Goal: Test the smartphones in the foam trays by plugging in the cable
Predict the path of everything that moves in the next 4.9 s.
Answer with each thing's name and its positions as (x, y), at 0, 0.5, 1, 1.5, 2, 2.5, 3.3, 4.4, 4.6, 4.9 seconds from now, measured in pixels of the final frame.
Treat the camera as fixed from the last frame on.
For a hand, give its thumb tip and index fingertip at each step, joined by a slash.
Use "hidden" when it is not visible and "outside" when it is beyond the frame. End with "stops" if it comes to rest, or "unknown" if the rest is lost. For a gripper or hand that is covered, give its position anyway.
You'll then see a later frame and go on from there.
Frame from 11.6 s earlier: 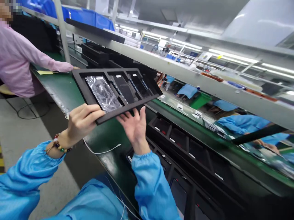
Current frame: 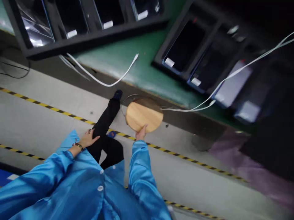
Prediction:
black foam tray of film-covered phones: (90, 18) (90, 18) (57, 11) outside outside stops
round wooden stool: (144, 116) (140, 120) (136, 135) (136, 135) (134, 135) (135, 135) (134, 135) (131, 133) stops
left hand: (101, 132)/(97, 130) (101, 132)/(100, 130) (2, 40)/(41, 42) outside (51, 62)/(45, 46) (61, 58)/(42, 42) (39, 54)/(47, 37) (43, 50)/(40, 43) (45, 50)/(39, 41) (47, 53)/(44, 45)
right hand: (143, 121)/(140, 122) (139, 133)/(138, 133) (128, 144)/(126, 144) (121, 144)/(128, 150) (115, 135)/(126, 138) (115, 135)/(126, 138) (114, 133)/(126, 138) unknown

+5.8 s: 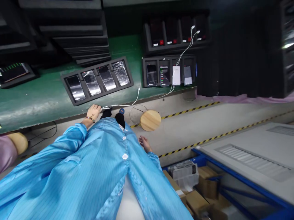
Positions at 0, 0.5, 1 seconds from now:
white charging cable: (127, 105) (124, 105) (103, 109)
right hand: (139, 135)/(138, 136) (135, 138)/(134, 139) (130, 146)/(129, 148)

